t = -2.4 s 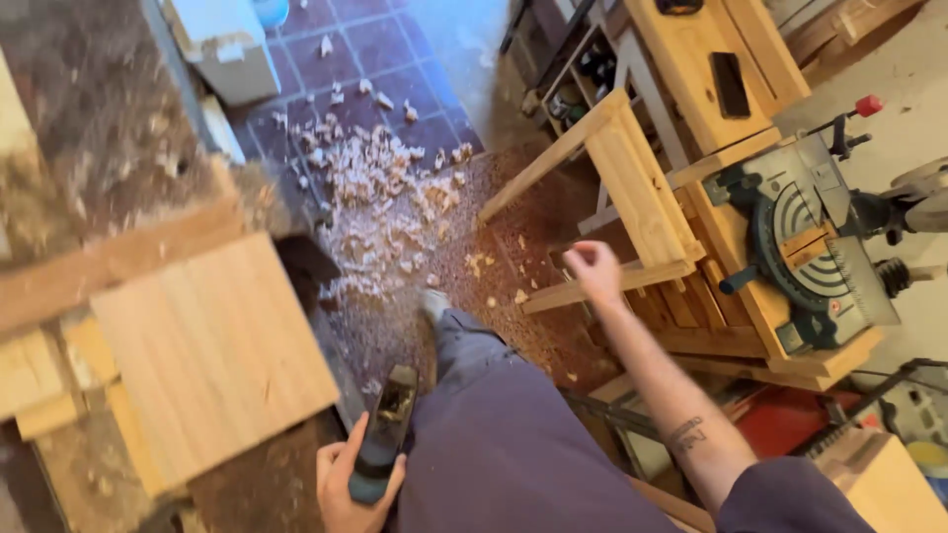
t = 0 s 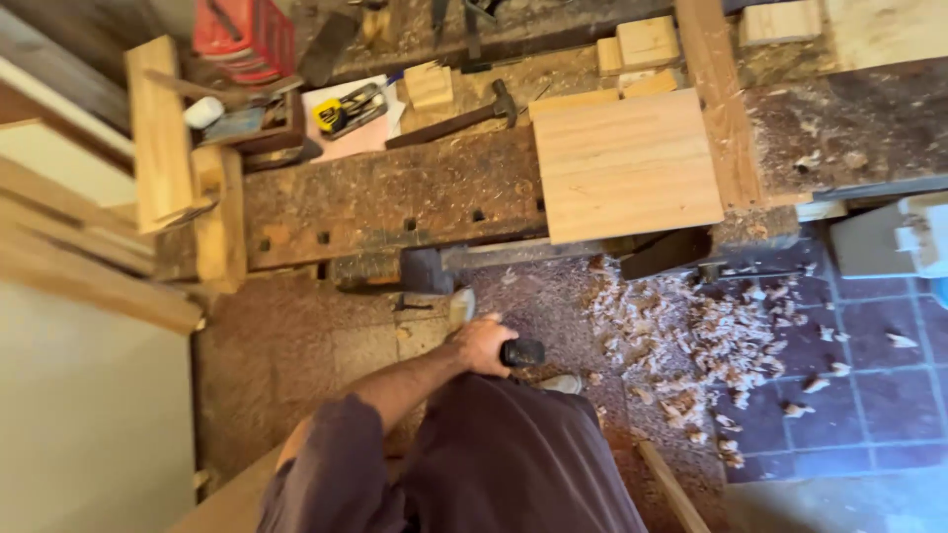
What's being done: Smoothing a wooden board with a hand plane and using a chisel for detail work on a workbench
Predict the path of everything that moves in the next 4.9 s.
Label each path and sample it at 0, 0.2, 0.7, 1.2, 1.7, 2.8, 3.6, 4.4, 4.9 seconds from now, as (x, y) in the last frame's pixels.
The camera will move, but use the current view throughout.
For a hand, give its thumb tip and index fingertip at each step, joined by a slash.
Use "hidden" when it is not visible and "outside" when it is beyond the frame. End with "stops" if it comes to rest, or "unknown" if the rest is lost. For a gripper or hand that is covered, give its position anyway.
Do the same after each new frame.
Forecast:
black hand plane: (517, 352) (488, 331) (401, 237) (449, 198) (532, 152) (472, 136) (573, 100) (756, 101) (555, 104)
left hand: (509, 375)/(515, 346) (475, 349)/(483, 325) (381, 252)/(403, 223) (438, 203)/(453, 185) (517, 160)/(531, 136) (458, 149)/(476, 118) (565, 101)/(594, 86) (719, 121)/(745, 74) (552, 123)/(578, 92)

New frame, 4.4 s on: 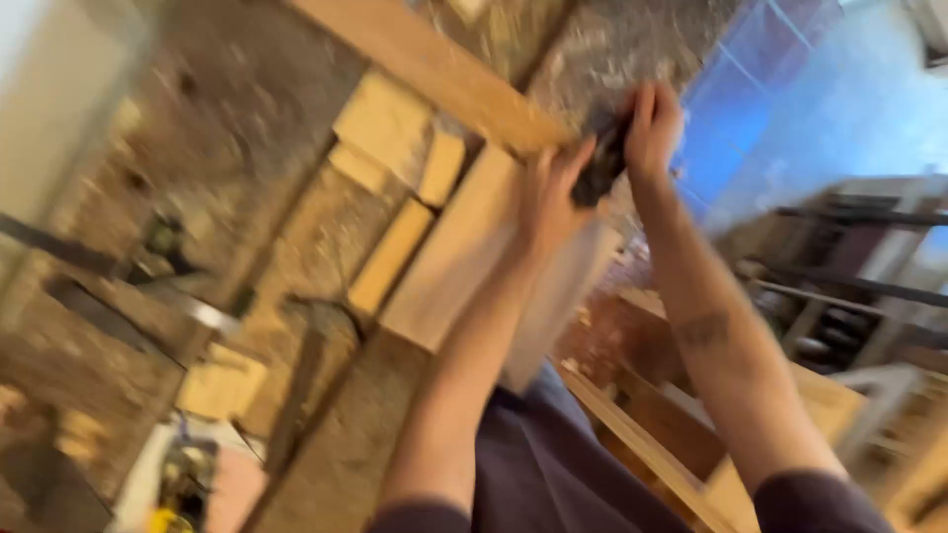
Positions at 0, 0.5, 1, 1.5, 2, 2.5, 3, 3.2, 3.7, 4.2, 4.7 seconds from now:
black hand plane: (604, 157) (460, 392) (579, 205) (511, 341) (507, 362) (628, 178) (481, 480) (462, 494) (486, 456) (577, 277) (500, 370)
left hand: (596, 217)/(585, 157) (470, 399)/(461, 348) (566, 244)/(564, 184) (508, 356)/(513, 307) (510, 380)/(506, 325) (616, 220)/(622, 165) (482, 500)/(470, 451) (466, 519)/(445, 472) (486, 487)/(477, 442) (580, 302)/(579, 252) (500, 393)/(497, 345)
right hand: (638, 106)/(627, 127) (495, 316)/(486, 321) (610, 140)/(594, 143) (560, 277)/(541, 292) (552, 301)/(539, 308) (678, 123)/(661, 130) (569, 366)/(595, 337) (559, 366)/(584, 334) (537, 376)/(536, 360) (613, 211)/(599, 223) (534, 304)/(523, 297)

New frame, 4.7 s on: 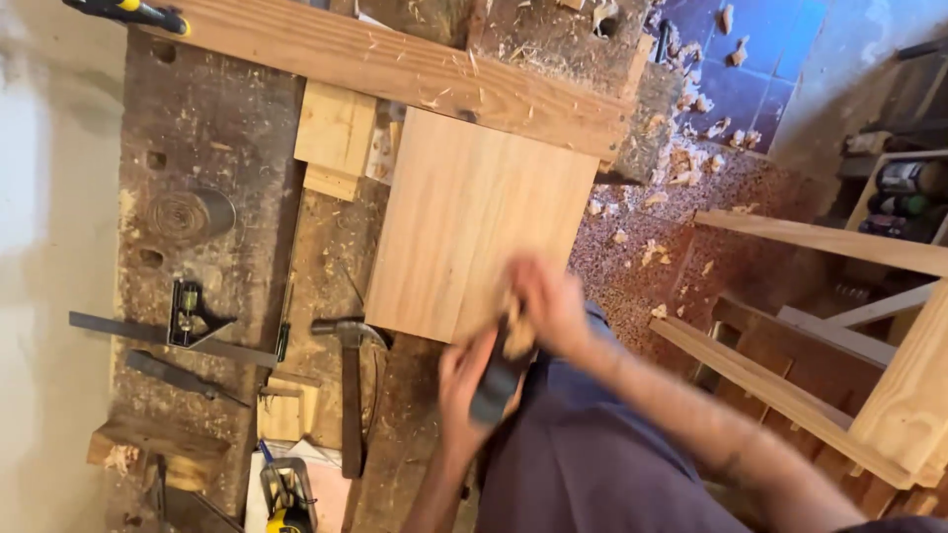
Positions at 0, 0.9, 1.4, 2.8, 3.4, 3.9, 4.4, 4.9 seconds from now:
black hand plane: (507, 357) (477, 393) (513, 217) (517, 100) (423, 351) (462, 292) (475, 167) (439, 409)
left hand: (513, 380)/(492, 334) (492, 397)/(464, 353) (521, 245)/(481, 189) (532, 161)/(490, 99) (438, 359)/(407, 320) (469, 319)/(433, 270) (479, 214)/(443, 150) (458, 421)/(422, 370)
right hand: (530, 278)/(519, 273) (487, 309)/(476, 304) (520, 105)/(513, 115) outside/(512, 12) (439, 262)/(433, 278) (480, 194)/(474, 215) (483, 60)/(474, 69) (449, 315)/(444, 337)

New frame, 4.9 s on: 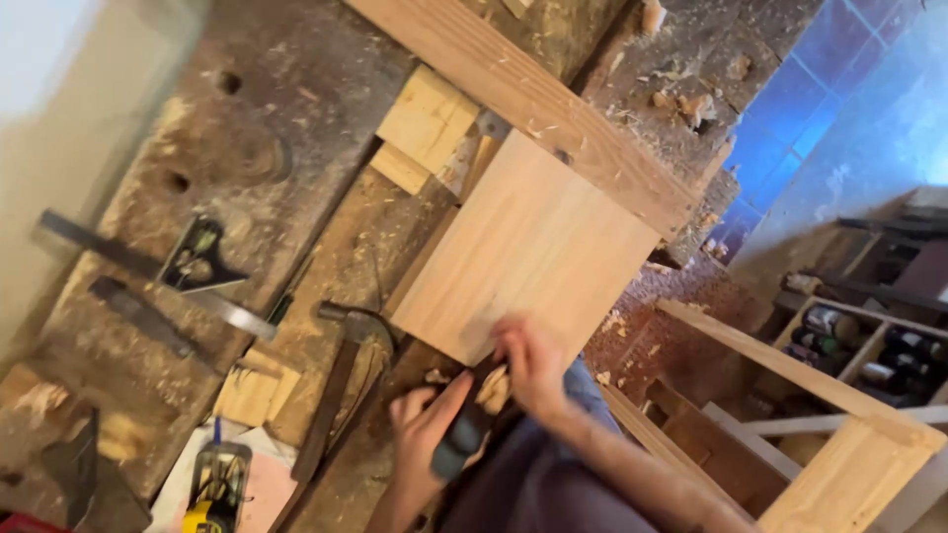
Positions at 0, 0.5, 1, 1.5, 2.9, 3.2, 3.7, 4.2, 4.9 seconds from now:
black hand plane: (478, 412) (593, 223) (567, 307) (522, 400) (625, 282) (570, 417) (594, 333) (697, 219) outside
left hand: (488, 429)/(473, 368) (578, 276)/(577, 210) (564, 336)/(555, 278) (529, 416)/(518, 359) (625, 320)/(621, 261) (571, 428)/(566, 368) (593, 368)/(594, 303) (677, 270)/(682, 216) outside/(473, 510)
right hand: (516, 320)/(501, 340) (649, 140)/(625, 150) (617, 235)/(598, 251) (568, 315)/(554, 313) (666, 199)/(654, 203) (601, 339)/(591, 334) (635, 248)/(626, 247) (752, 151)/(732, 176) (516, 425)/(504, 400)

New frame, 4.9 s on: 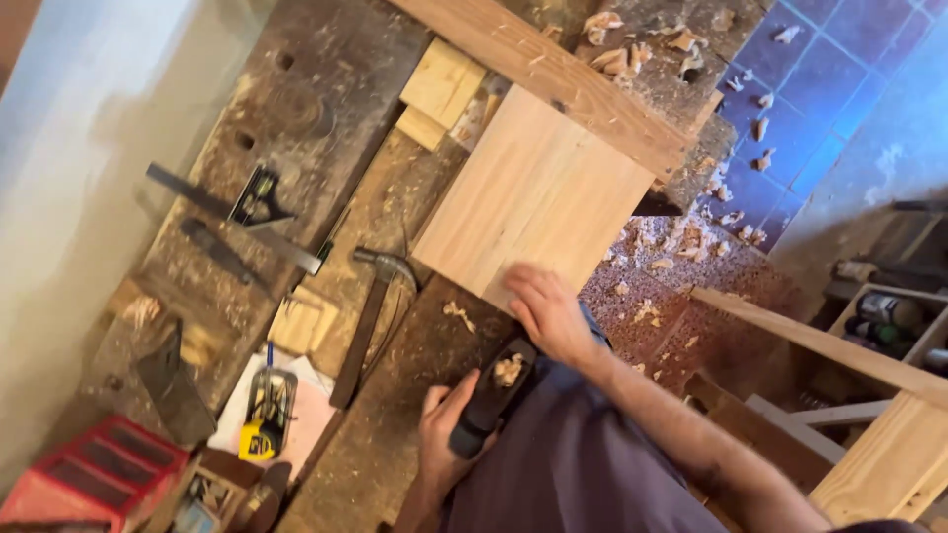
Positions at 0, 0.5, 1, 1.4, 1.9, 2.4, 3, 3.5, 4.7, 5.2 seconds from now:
black hand plane: (493, 397) (436, 431) (437, 443) (439, 445) (447, 439) (433, 430) (467, 308) (620, 80) (418, 263) (444, 415)
square pale wooden board: (533, 206) (533, 206) (533, 206) (533, 206) (533, 206) (533, 206) (533, 206) (533, 206) (546, 223) (543, 243)
left hand: (497, 420)/(476, 371) (450, 454)/(412, 419) (452, 468)/(412, 430) (454, 470)/(418, 431) (461, 466)/(422, 426) (446, 452)/(413, 410) (477, 319)/(471, 269) (609, 124)/(599, 63) (436, 290)/(402, 250) (454, 444)/(424, 398)
right hand: (512, 299)/(503, 281) (530, 278)/(519, 231) (563, 207)/(578, 160) (523, 267)/(519, 224) (515, 300)/(503, 255) (518, 308)/(506, 268) (496, 270)/(489, 261) (646, 18)/(632, 35) (559, 265)/(606, 248) (583, 322)/(604, 286)

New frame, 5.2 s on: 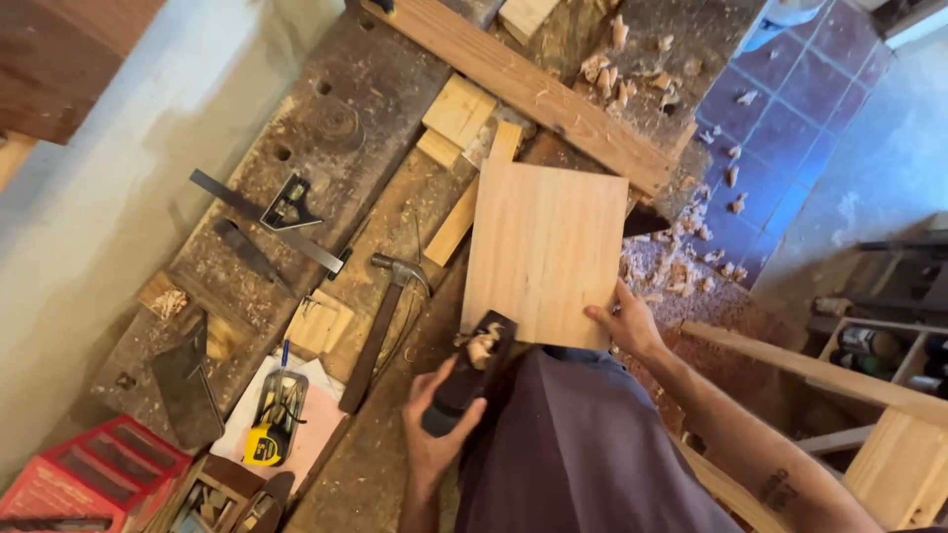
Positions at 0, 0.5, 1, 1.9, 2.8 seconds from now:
black hand plane: (470, 372) (525, 349) (565, 231) (512, 294) (577, 196)
left hand: (479, 398)/(450, 356) (527, 374)/(511, 326) (563, 257)/(551, 207) (516, 316)/(510, 272) (572, 238)/(555, 186)
right hand: (589, 306)/(606, 276) (601, 291)/(619, 262) (588, 200)/(582, 187) (544, 281)/(540, 258) (592, 181)/(585, 165)

